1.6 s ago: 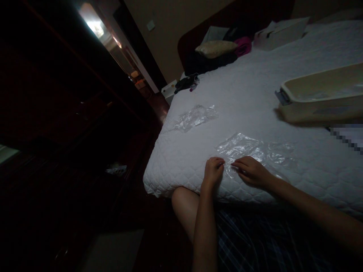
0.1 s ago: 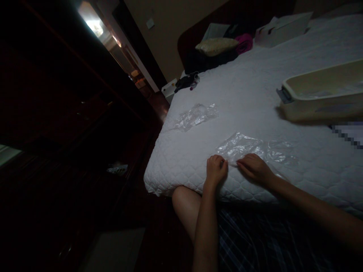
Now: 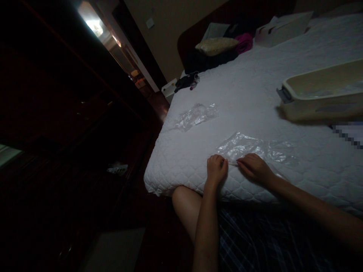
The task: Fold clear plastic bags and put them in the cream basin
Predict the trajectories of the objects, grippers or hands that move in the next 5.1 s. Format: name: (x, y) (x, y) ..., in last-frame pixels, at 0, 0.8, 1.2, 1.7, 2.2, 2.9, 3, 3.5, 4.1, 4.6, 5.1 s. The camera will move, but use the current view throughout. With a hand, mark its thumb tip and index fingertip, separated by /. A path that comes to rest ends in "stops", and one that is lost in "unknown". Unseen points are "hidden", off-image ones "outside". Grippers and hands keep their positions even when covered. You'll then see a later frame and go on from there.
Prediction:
left hand: (226, 161)/(226, 163) (228, 160)/(227, 158) (231, 163)/(230, 164) (231, 163)/(232, 162) (229, 162)/(231, 160) (235, 166)/(235, 163) (235, 166)/(236, 163) (238, 170)/(239, 165) (241, 168)/(239, 167) (239, 167)/(239, 163) (243, 170)/(245, 166)
right hand: (239, 164)/(236, 164) (237, 165)/(232, 160) (236, 164)/(232, 160) (244, 156)/(237, 154) (244, 162)/(238, 158) (253, 155)/(247, 153) (255, 160)/(248, 158) (256, 173)/(245, 170) (251, 169)/(252, 171) (248, 158)/(248, 148) (247, 156)/(245, 149)

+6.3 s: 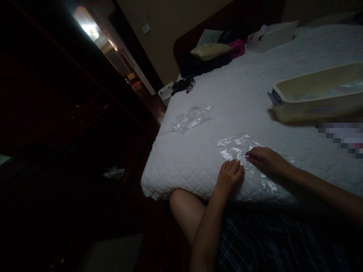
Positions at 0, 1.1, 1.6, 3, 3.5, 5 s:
left hand: (242, 171)/(243, 168) (247, 176)/(249, 173) (248, 176)/(249, 174) (249, 178)/(254, 173) (250, 177)/(251, 173) (253, 178)/(257, 172)
right hand: (247, 158)/(245, 158) (262, 172)/(255, 171) (257, 165)/(254, 162) (287, 162)/(280, 158) (287, 172)/(273, 170) (269, 165)/(268, 166)

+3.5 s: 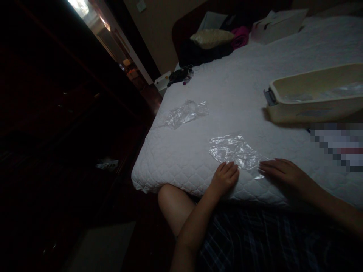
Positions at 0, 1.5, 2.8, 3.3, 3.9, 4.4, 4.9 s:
left hand: (237, 176)/(238, 172) (239, 177)/(244, 171) (238, 177)/(243, 172) (242, 178)/(246, 172) stops
right hand: (272, 173)/(259, 170) (256, 166)/(255, 166) (241, 161)/(239, 161) (270, 155)/(266, 153) (269, 174)/(263, 172) (264, 173)/(257, 170) (263, 174)/(258, 173)

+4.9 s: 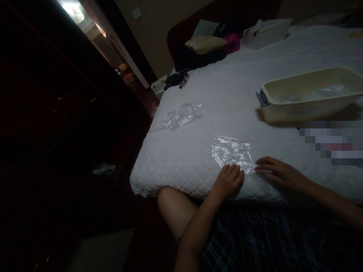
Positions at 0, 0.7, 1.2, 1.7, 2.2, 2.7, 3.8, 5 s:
left hand: (241, 178)/(243, 173) (240, 179)/(244, 174) (239, 179)/(244, 171) (241, 180)/(242, 170) (224, 169)/(222, 170) (214, 161)/(214, 159) (209, 153)/(210, 150) (207, 154)/(210, 151)
right hand: (260, 173)/(255, 172) (249, 165)/(252, 164) (248, 165)/(247, 165) (253, 164)/(259, 171) (252, 164)/(254, 170) (254, 150)/(255, 150) (241, 150)/(240, 148) (245, 150)/(242, 151)

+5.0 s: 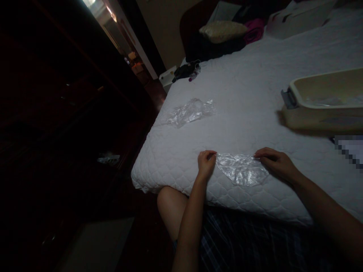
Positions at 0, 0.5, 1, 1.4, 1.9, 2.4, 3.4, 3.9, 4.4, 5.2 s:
left hand: (213, 156)/(217, 154) (212, 155)/(216, 152) (224, 165)/(225, 158) (229, 171)/(227, 160) (227, 170)/(226, 162) (226, 170)/(226, 162) (220, 165)/(218, 162) (221, 165)/(219, 162) unknown
right hand: (258, 158)/(255, 158) (258, 156)/(254, 159) (263, 158)/(256, 153) (231, 173)/(227, 159) (249, 172)/(243, 159) (258, 171)/(252, 159) (258, 164)/(264, 167) (259, 167)/(261, 167) (260, 166)/(261, 166) (259, 169)/(261, 169)

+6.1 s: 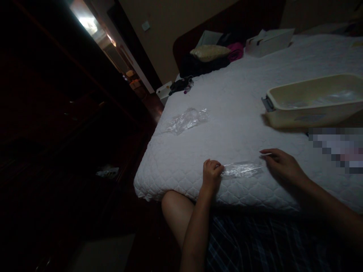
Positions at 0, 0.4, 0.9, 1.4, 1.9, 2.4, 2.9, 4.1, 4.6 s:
clear plastic bag: (242, 169) (241, 170) (240, 170) (237, 170) (237, 171) (241, 169) (239, 170) (241, 167) (232, 159)
left hand: (218, 169)/(224, 169) (222, 168)/(224, 169) (221, 174)/(224, 166) (228, 181)/(225, 169) (227, 180)/(225, 168) (231, 182)/(228, 168) (232, 182)/(229, 168) (233, 182)/(233, 171) (233, 179)/(228, 166)
right hand: (263, 156)/(260, 153) (233, 180)/(230, 166) (230, 188)/(228, 170) (238, 183)/(235, 167) (243, 181)/(240, 168) (232, 180)/(229, 164) (243, 182)/(238, 165) (252, 174)/(251, 157) (241, 170)/(233, 164)

